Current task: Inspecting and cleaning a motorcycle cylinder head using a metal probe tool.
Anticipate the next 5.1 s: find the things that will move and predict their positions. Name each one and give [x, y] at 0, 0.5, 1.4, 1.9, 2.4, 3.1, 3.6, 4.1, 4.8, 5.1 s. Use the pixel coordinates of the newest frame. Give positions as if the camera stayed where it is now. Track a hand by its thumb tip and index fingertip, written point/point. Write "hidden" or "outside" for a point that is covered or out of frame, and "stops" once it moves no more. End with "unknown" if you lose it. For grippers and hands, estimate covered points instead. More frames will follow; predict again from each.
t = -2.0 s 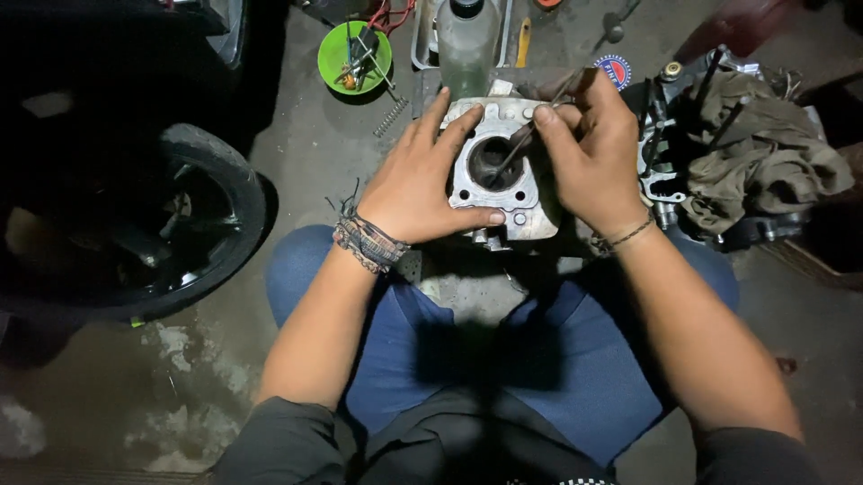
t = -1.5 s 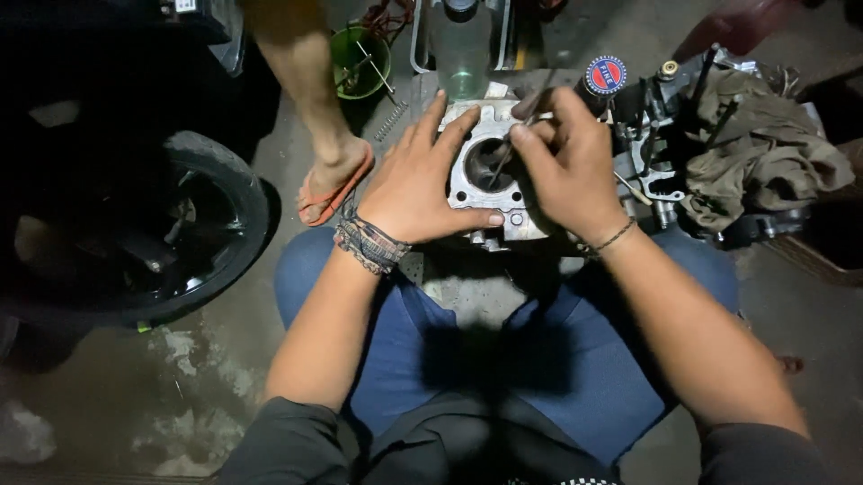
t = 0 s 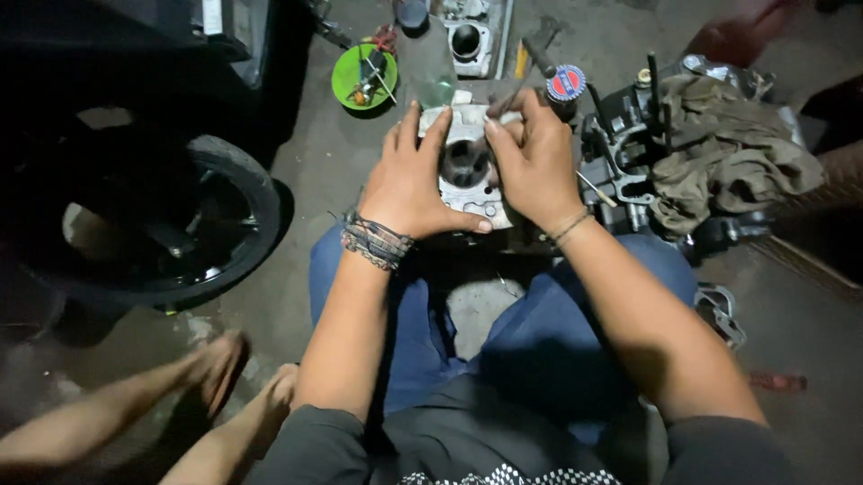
T-handle metal probe tool: [507, 106] [515, 105] [508, 105] [504, 105] [491, 110] [491, 115] [491, 112] [495, 110] stops
right hand: [497, 128]/[492, 119] [509, 115]/[509, 99] [490, 126]/[493, 115] [490, 125]/[490, 113] [480, 128]/[484, 118] [476, 144]/[472, 128] [475, 138]/[472, 126] [486, 137]/[483, 121] stops

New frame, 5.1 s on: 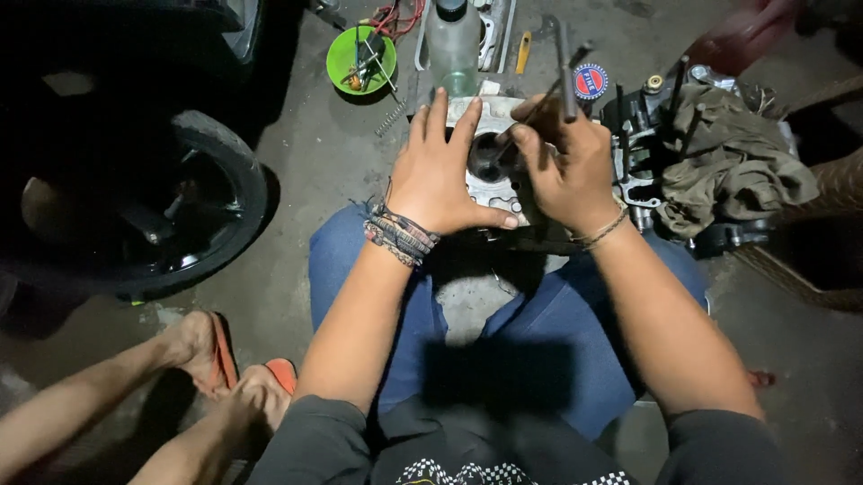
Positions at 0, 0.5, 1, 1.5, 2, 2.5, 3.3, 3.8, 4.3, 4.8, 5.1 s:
T-handle metal probe tool: [542, 101] [532, 104] [535, 109] [547, 92] [619, 104] [724, 158] [613, 215] [614, 227] [622, 232] [636, 240] [651, 253]
dirty olive-grey rag: [734, 160] [734, 160] [734, 160] [734, 160] [734, 160] [734, 160] [734, 160] [720, 166] [727, 155] [713, 158] [737, 161]
left hand: [506, 222]/[476, 98] [510, 222]/[478, 97] [509, 223]/[480, 99] [508, 222]/[480, 96] [504, 222]/[478, 97] [583, 203]/[570, 131] [632, 159]/[652, 185] [640, 191]/[657, 204] [656, 210]/[657, 215] [673, 226]/[665, 242] [671, 251]/[666, 253]
right hand: [519, 130]/[519, 111] [519, 131]/[516, 108] [527, 126]/[525, 106] [531, 122]/[534, 100] [608, 109]/[616, 91] [714, 159]/[722, 152] [672, 243]/[741, 197] [725, 187]/[769, 185] [760, 189]/[753, 184] [705, 189]/[689, 204] [776, 189]/[756, 186]

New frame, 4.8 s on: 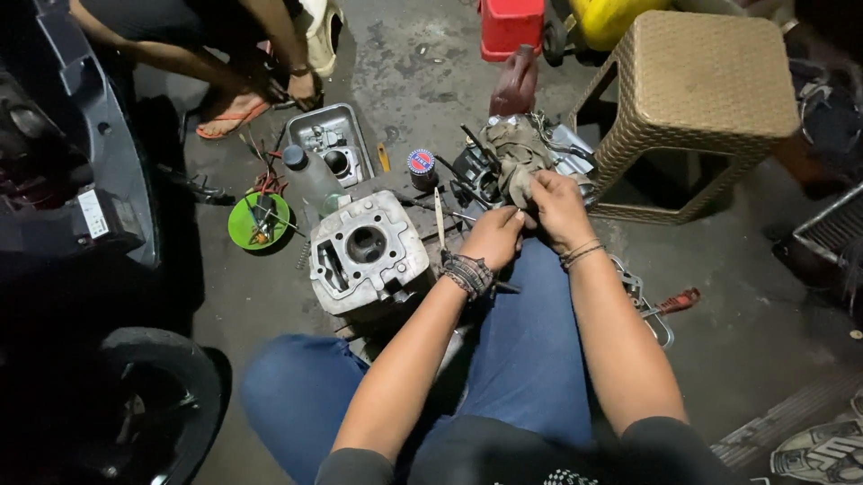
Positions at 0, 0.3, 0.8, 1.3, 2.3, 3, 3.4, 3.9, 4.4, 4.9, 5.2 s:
T-handle metal probe tool: [507, 237] [521, 240] [505, 243] [519, 250] [508, 239] [501, 235] [516, 240] [495, 223] [477, 231] [441, 200] [421, 208]
left hand: [520, 215]/[526, 228] [528, 232]/[532, 235] [509, 220]/[520, 230] [522, 237]/[533, 254] [516, 217]/[526, 237] [500, 219]/[516, 235] [519, 230]/[529, 249] [497, 210]/[515, 220] [458, 229]/[467, 229] [318, 230]/[299, 218] [340, 232]/[315, 214]
right hand: [530, 182]/[528, 196] [565, 161]/[554, 165] [508, 194]/[515, 209] [563, 156]/[553, 172] [520, 181]/[525, 191] [502, 204]/[506, 207] [541, 164]/[541, 175] [545, 169]/[560, 154] [470, 193]/[464, 179] [389, 211]/[380, 204] [382, 229]/[377, 222]

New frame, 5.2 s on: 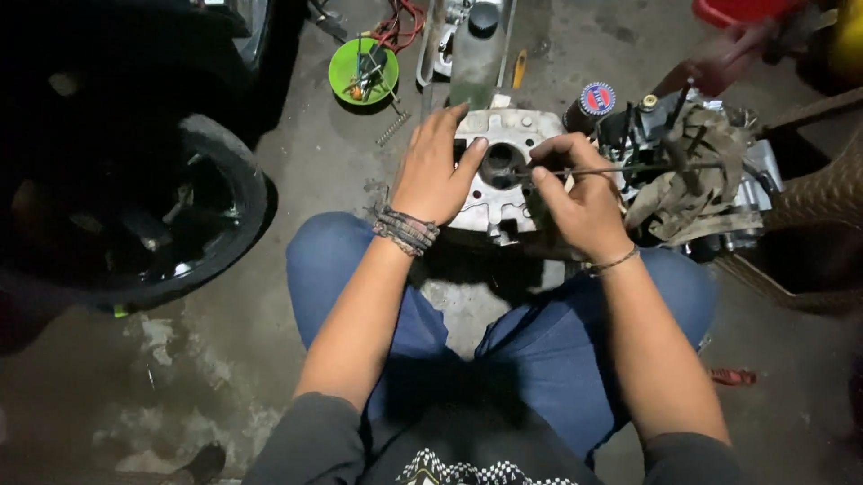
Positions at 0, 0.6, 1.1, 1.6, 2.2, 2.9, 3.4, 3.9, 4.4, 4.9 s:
T-handle metal probe tool: [600, 170] [575, 170] [572, 169] [568, 166] [584, 158] [581, 157] [572, 161] [569, 154] [559, 154] [562, 150]
left hand: [487, 144]/[467, 107] [491, 148]/[470, 109] [493, 150]/[471, 109] [495, 150]/[472, 110] [493, 150]/[471, 110] [495, 151]/[471, 110] [495, 153]/[470, 110] [294, 170]/[271, 121] [496, 153]/[470, 109] [513, 134]/[471, 99]
right hand: [538, 168]/[537, 156] [523, 175]/[519, 163] [522, 175]/[519, 166] [520, 175]/[516, 166] [522, 172]/[517, 164] [521, 173]/[517, 165] [519, 173]/[514, 166] [478, 286]/[468, 272] [513, 171]/[508, 163] [523, 159]/[510, 143]

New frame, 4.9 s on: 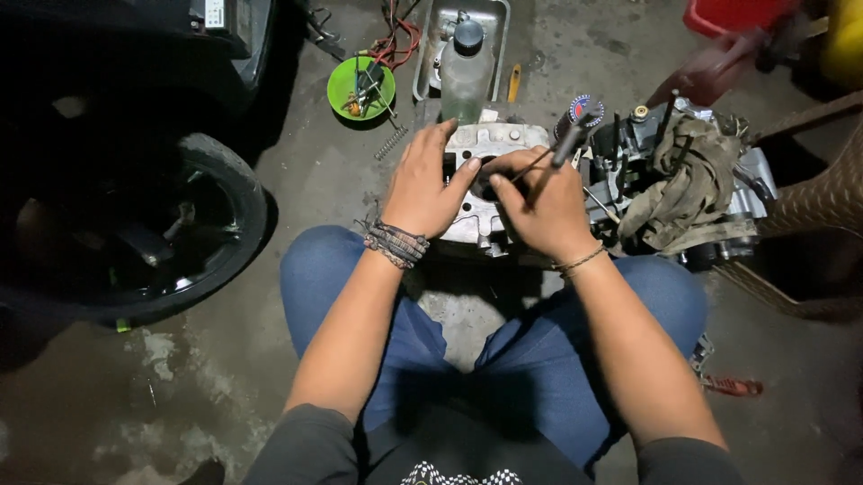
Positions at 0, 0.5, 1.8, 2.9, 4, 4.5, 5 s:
left hand: [482, 151]/[443, 120] [470, 165]/[448, 127] stops
right hand: [495, 175]/[481, 160] [484, 186]/[482, 175] stops

